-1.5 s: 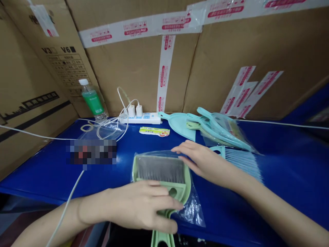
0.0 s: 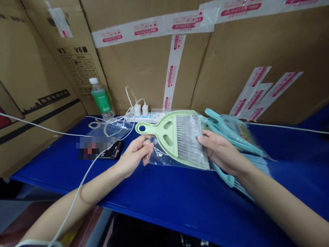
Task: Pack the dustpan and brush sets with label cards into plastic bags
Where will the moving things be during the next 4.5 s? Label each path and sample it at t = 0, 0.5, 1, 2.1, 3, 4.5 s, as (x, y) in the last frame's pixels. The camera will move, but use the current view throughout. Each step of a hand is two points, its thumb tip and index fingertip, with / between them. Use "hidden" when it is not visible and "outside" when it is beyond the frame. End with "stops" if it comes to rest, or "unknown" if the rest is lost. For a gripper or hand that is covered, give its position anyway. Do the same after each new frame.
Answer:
green dustpan: (174, 141) (177, 138) (170, 148) (175, 147) (178, 118) (197, 127)
green brush with grey bristles: (178, 136) (182, 134) (175, 144) (180, 141) (216, 155) (240, 169)
clear plastic bag: (172, 148) (102, 107) (106, 131) stops
yellow-green label card: (244, 131) (244, 131) (244, 131) (244, 131) (244, 131) (244, 124)
left hand: (157, 144)/(154, 139) (102, 122)/(90, 119) (106, 141)/(97, 134) (157, 154)/(160, 143) (161, 115)/(164, 113) (215, 115)/(224, 116)
right hand: (192, 137)/(192, 133) (195, 133)/(197, 131) (187, 141)/(191, 137) (179, 163)/(177, 158) (207, 161)/(212, 168) (239, 123)/(237, 127)

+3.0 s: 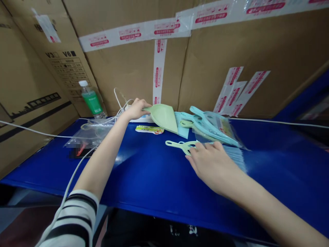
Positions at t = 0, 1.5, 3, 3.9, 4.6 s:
green brush with grey bristles: (194, 148) (210, 158) stops
blue dustpan: (212, 125) (211, 121) (153, 149) (157, 152) (154, 168)
blue brush: hidden (215, 120) (155, 145) (158, 148) (157, 163)
clear plastic bag: (222, 128) (218, 126) (158, 153) (161, 156) (163, 170)
yellow-green label card: (225, 126) (222, 120) (164, 147) (169, 152) (151, 126)
left hand: (148, 114)/(151, 112) (194, 112)/(203, 112) (125, 145)/(144, 144) (126, 146)/(145, 146) (130, 154)/(147, 157)
right hand: (186, 154)/(192, 159) (216, 119)/(217, 122) (173, 138)/(177, 147) (167, 144)/(161, 135) (153, 124)/(144, 113)

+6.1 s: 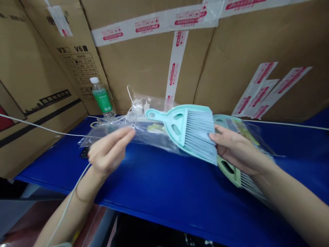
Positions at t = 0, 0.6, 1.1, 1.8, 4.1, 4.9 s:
blue dustpan: (186, 132) (177, 146) (179, 152) (184, 118) hidden (198, 119)
blue brush: (189, 128) (180, 141) (183, 148) (237, 142) (254, 167) (254, 167)
clear plastic bag: (154, 127) (110, 128) (108, 127) stops
blue dustpan: (229, 126) (229, 126) (229, 126) (229, 126) (224, 121) (177, 150)
blue brush: (232, 126) (232, 126) hidden hidden (232, 118) (180, 146)
clear plastic bag: (247, 134) (247, 134) (247, 134) (247, 134) (240, 124) (185, 157)
yellow-green label card: (246, 132) (246, 132) (246, 132) hidden (245, 119) (191, 147)
left hand: (123, 138)/(137, 134) (106, 133)/(114, 132) (160, 154)/(158, 148) (165, 119)/(167, 112) (197, 118)/(206, 113) (144, 149)/(160, 142)
right hand: (200, 135)/(194, 121) (194, 142)/(186, 131) (207, 137)/(196, 126) (231, 144)/(233, 149) (243, 120)/(232, 119) (199, 148)/(185, 135)

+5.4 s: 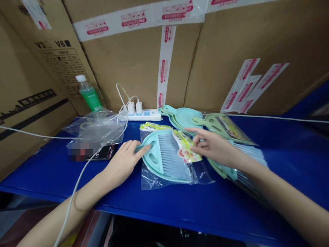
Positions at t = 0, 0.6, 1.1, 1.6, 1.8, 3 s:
blue dustpan: (163, 158) (158, 167) (160, 161) (166, 148) (166, 147) (177, 141)
blue brush: (166, 153) (164, 162) (165, 156) (170, 143) (171, 141) (177, 137)
clear plastic bag: (174, 161) (169, 170) (172, 164) (174, 154) (174, 153) (95, 126)
yellow-green label card: (187, 147) (153, 126) (147, 127) stops
left hand: (133, 153)/(150, 147) (132, 159)/(142, 162) (128, 155)/(142, 154) (141, 150)/(148, 149) (142, 159)/(151, 157) (155, 149)/(159, 131)
right hand: (190, 146)/(180, 129) (163, 119)/(156, 117) (177, 137)/(172, 132) (180, 148)/(175, 128) (185, 145)/(179, 123) (203, 131)/(193, 119)

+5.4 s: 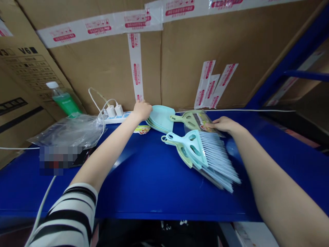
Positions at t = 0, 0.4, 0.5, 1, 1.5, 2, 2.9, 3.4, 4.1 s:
green dustpan: (194, 121) (195, 120) (195, 120) (183, 111) (150, 126) (120, 166) (117, 166) (115, 170) (118, 168)
green brush with grey bristles: (196, 120) (197, 120) (196, 119) (185, 109) (153, 123) (127, 163) stops
clear plastic bag: (202, 121) (201, 120) (201, 120) (188, 112) (158, 130) (130, 169) (126, 168) (128, 175) (128, 170)
yellow-green label card: (205, 121) (205, 120) (204, 120) (194, 109) (160, 123) (134, 164) (127, 163) (136, 172) hidden
left hand: (146, 111)/(152, 112) (180, 122)/(180, 117) (183, 124)/(183, 118) (169, 113)/(173, 104) (132, 135)/(136, 122) (104, 167)/(115, 153) (104, 168)/(115, 159) (102, 170)/(115, 162) (97, 166)/(116, 163)

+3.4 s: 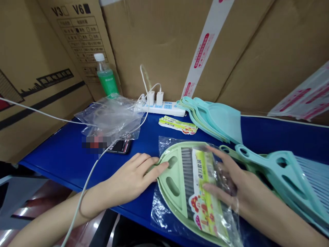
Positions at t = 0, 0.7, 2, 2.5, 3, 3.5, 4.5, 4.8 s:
green dustpan: (186, 187) (180, 180) (181, 186) (182, 175) (188, 172) (214, 146) (211, 162) (256, 150)
green brush with grey bristles: (186, 178) (182, 173) (182, 178) (184, 167) (191, 165) (223, 139) (219, 153) (273, 147)
clear plastic bag: (194, 193) (193, 186) (192, 193) (190, 181) (200, 180) (107, 100) (113, 117) (113, 117)
yellow-green label card: (206, 193) hidden (174, 123) stops
left hand: (151, 170)/(166, 164) (144, 163)/(164, 163) (146, 167)/(165, 166) (141, 160)/(158, 156) (149, 169)/(166, 169) (92, 136)/(100, 119) (170, 160)/(187, 138) (200, 148)/(226, 130)

